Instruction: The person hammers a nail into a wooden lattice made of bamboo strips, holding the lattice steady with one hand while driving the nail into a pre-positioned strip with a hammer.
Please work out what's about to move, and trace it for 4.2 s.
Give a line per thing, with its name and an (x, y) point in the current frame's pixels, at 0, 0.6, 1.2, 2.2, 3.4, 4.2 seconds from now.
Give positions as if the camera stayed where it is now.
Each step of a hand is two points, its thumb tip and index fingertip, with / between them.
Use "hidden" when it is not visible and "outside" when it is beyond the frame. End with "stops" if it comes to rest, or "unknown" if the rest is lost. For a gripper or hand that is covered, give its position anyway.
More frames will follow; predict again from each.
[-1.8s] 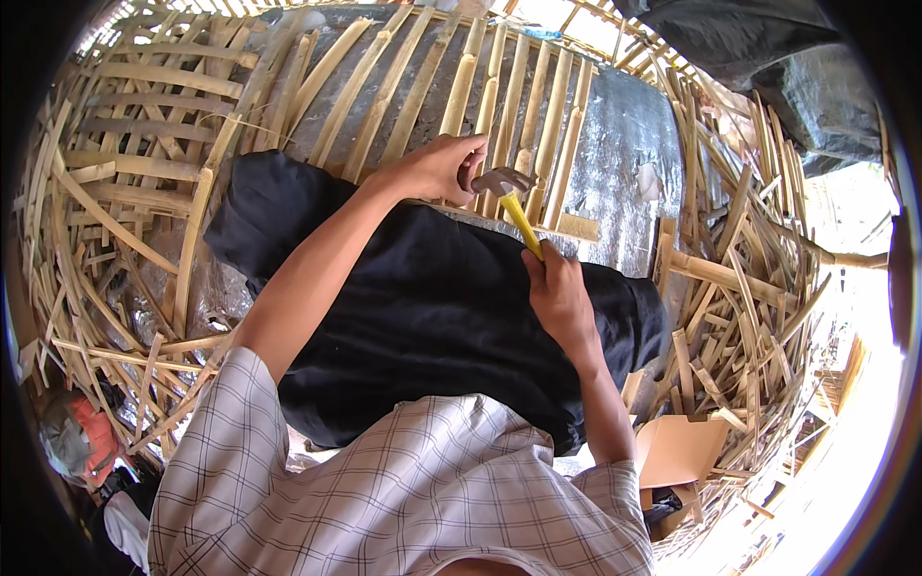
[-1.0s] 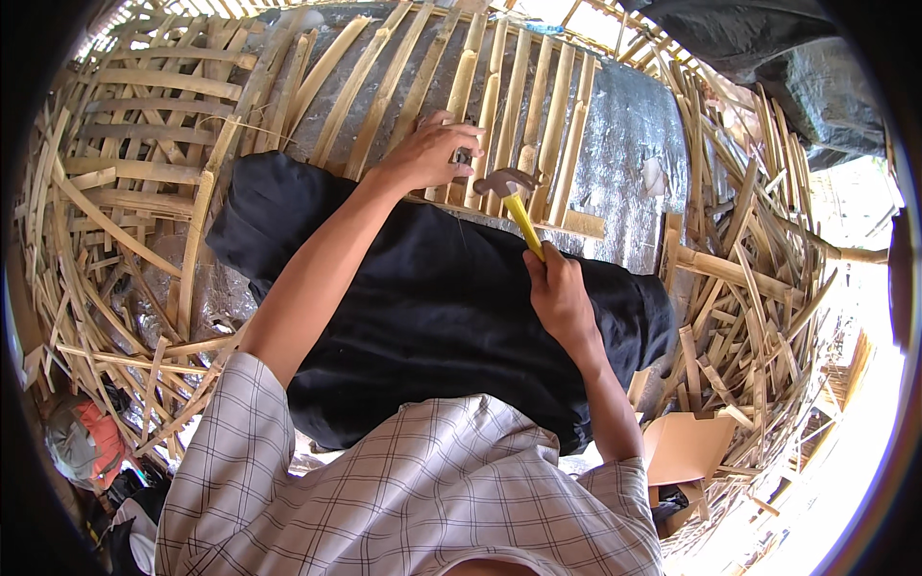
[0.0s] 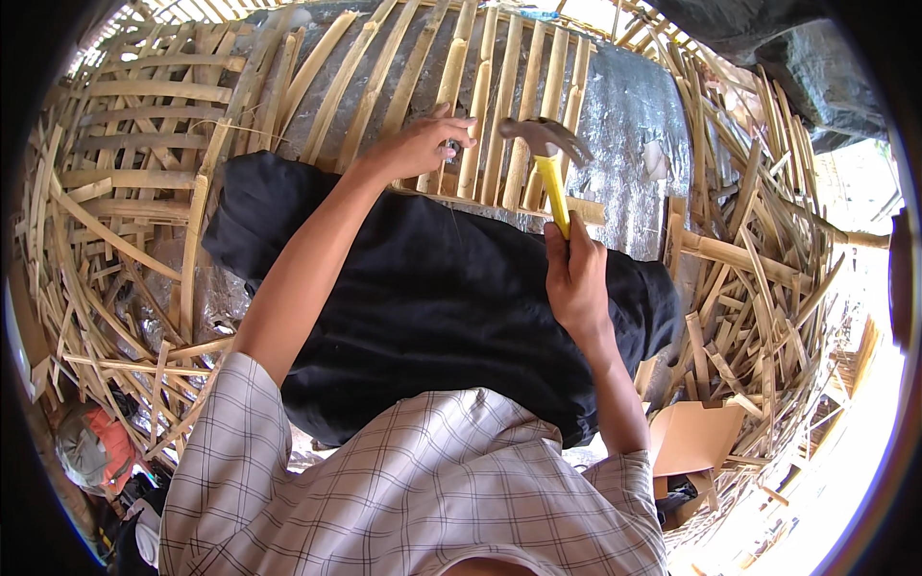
yellow-handled claw hammer: (555, 190) (523, 211) (561, 197) (510, 218) (502, 223) (503, 223)
right hand: (544, 228)/(553, 225) (531, 246)/(542, 241) (543, 231)/(557, 236) (524, 247)/(540, 243) (516, 250)/(531, 247) (517, 253)/(529, 250)

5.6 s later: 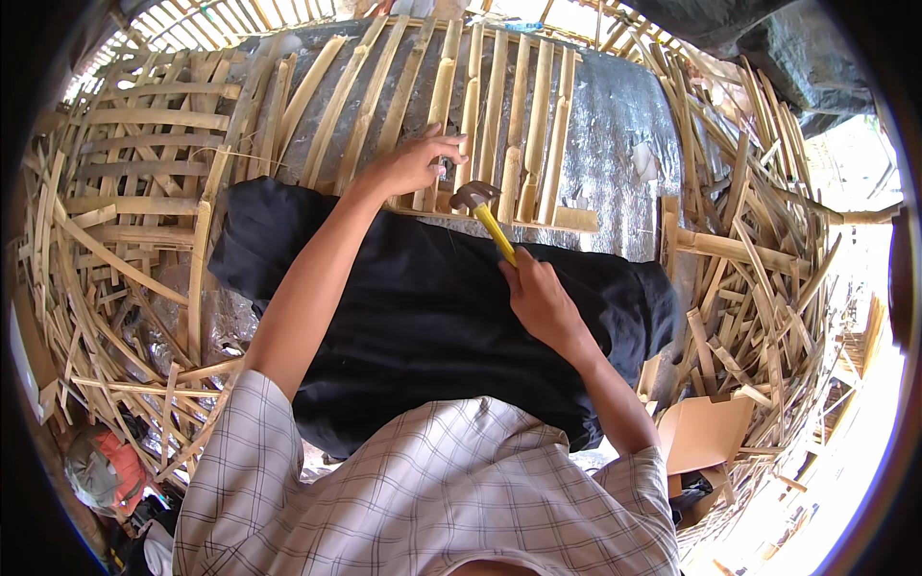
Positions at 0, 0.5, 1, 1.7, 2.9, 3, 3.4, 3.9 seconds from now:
yellow-handled claw hammer: (496, 232) (509, 193) (581, 140) (584, 133) (584, 145) (574, 136) (580, 150) (585, 149)
left hand: (438, 169)/(461, 162) (434, 169)/(456, 160) (430, 162)/(439, 156) (678, 240)/(681, 239) (660, 257)/(665, 255) (662, 253)/(668, 251) (672, 248)/(675, 244) (421, 119)/(421, 118)
right hand: (508, 262)/(518, 259) (511, 228)/(517, 247) (566, 152)/(559, 172) (565, 132)/(552, 153) (565, 145)/(552, 159) (558, 137)/(544, 152) (556, 158)/(554, 171) (560, 163)/(561, 176)

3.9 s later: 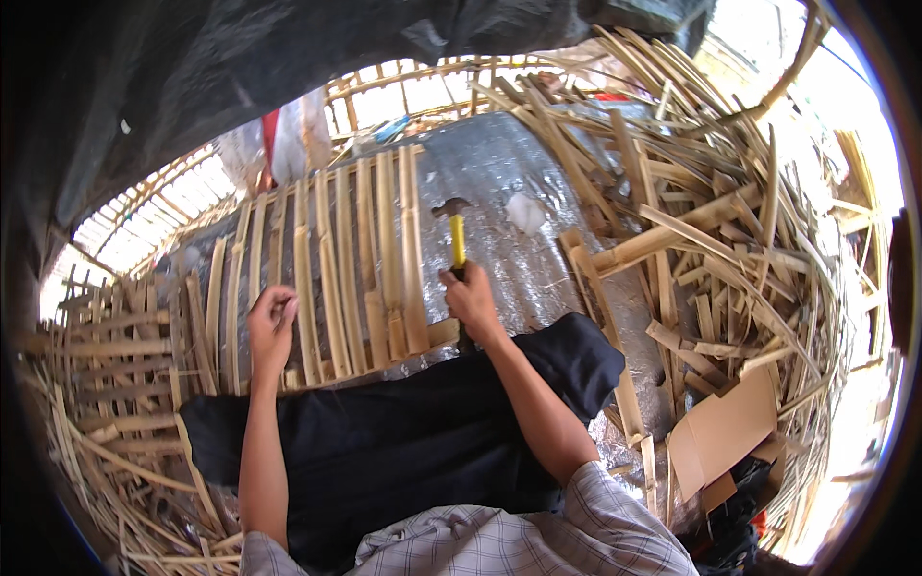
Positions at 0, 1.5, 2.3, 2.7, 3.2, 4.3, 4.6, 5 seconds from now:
yellow-handled claw hammer: (458, 242) (434, 260) (483, 238) (473, 239) (402, 289) (414, 285) (398, 294) (399, 295)
bamboo strip: (411, 248) (418, 255) (446, 238) (441, 242) stops
left hand: (295, 299)/(294, 298) (346, 320)/(346, 320) (360, 336)/(372, 320) (363, 334)/(369, 321) (358, 333)/(356, 332) (377, 342)/(365, 337) (378, 343)/(383, 328) (368, 330)/(359, 324)
right hand: (440, 270)/(448, 280) (439, 302)/(456, 289) (479, 288)/(497, 279) (464, 285)/(487, 281) (414, 325)/(430, 314) (431, 317)/(440, 300) (408, 331)/(418, 312) (404, 335)/(415, 318)

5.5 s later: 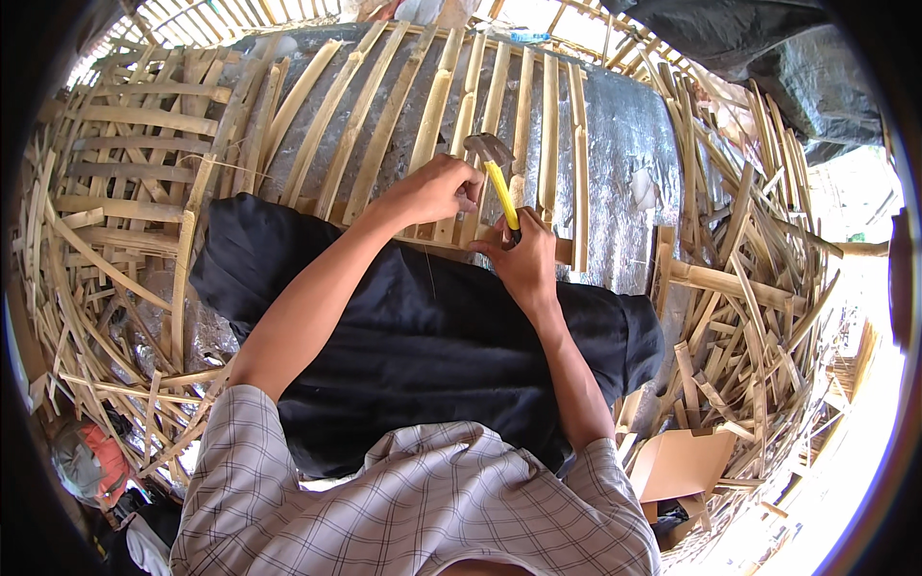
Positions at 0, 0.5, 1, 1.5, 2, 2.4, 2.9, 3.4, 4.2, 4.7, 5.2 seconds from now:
yellow-handled claw hammer: (501, 192) (500, 192) (499, 192) (518, 201) (531, 220) (519, 255) (539, 253) (518, 258) (525, 259) stops
left hand: (467, 210)/(464, 200) (472, 222)/(477, 212) (468, 223)/(474, 216) (474, 228)/(473, 218) (475, 226)/(474, 219) (476, 226)/(477, 213) (480, 231)/(484, 221) (473, 231)/(475, 219) (478, 233)/(482, 221) (479, 225)/(483, 219) (482, 226)/(484, 224)
right hand: (476, 244)/(506, 234) (480, 245)/(509, 234) (479, 241)/(509, 233) (519, 243)/(527, 244) (519, 253)/(529, 262) (526, 285)/(538, 302) stops

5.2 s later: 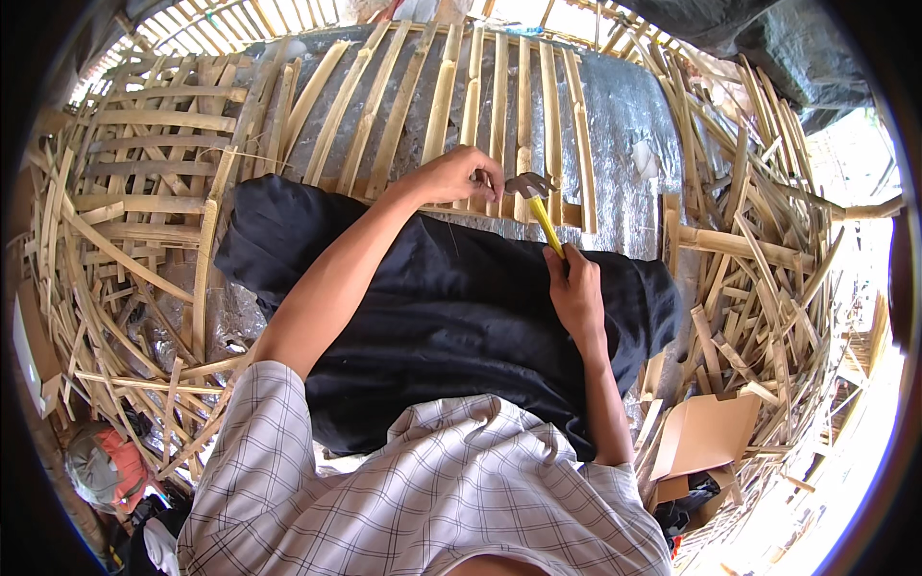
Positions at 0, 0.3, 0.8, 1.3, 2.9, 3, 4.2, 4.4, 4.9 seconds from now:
left hand: (496, 199)/(497, 196) (495, 197)/(495, 194) (489, 192)/(501, 190) (493, 198)/(498, 194) (468, 180)/(493, 173) (466, 179)/(491, 174) (454, 173)/(483, 181) (455, 176)/(485, 180) (461, 176)/(479, 170)
right hand: (548, 249)/(560, 264) (550, 250)/(561, 264) (549, 246)/(561, 259) (550, 248)/(562, 259) (548, 249)/(561, 261) (548, 249)/(562, 260) (551, 245)/(569, 250) stops

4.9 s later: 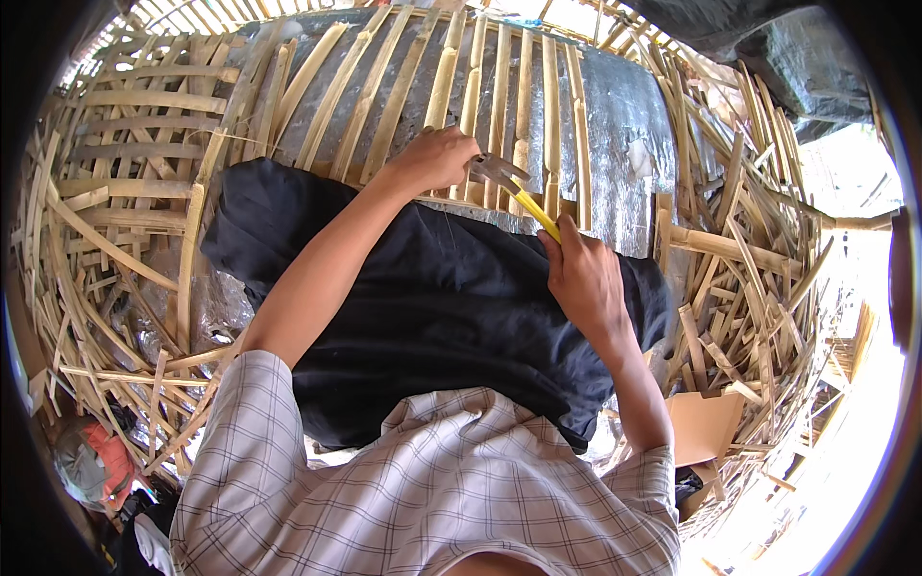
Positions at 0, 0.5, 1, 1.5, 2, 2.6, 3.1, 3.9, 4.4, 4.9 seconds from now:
yellow-handled claw hammer: (536, 212) (543, 196) (543, 198) (556, 207) (554, 217) (551, 214) (543, 214) (537, 215) (535, 217) (540, 206)
left hand: (455, 166)/(474, 161) (472, 180)/(476, 176) (486, 192)/(489, 187) (487, 194)/(488, 187) (489, 193)/(494, 185) (488, 183)/(495, 178) (490, 183)/(497, 166) (481, 190)/(496, 171) (487, 180)/(503, 163) (481, 175)/(486, 167)
right hand: (544, 236)/(562, 241) (549, 223)/(564, 236) (543, 225)/(551, 244) (554, 238)/(562, 249) (551, 246)/(564, 253) (554, 245)/(568, 256) (551, 246)/(565, 260) (545, 244)/(558, 253) (547, 246)/(559, 249) (554, 234)/(570, 240)

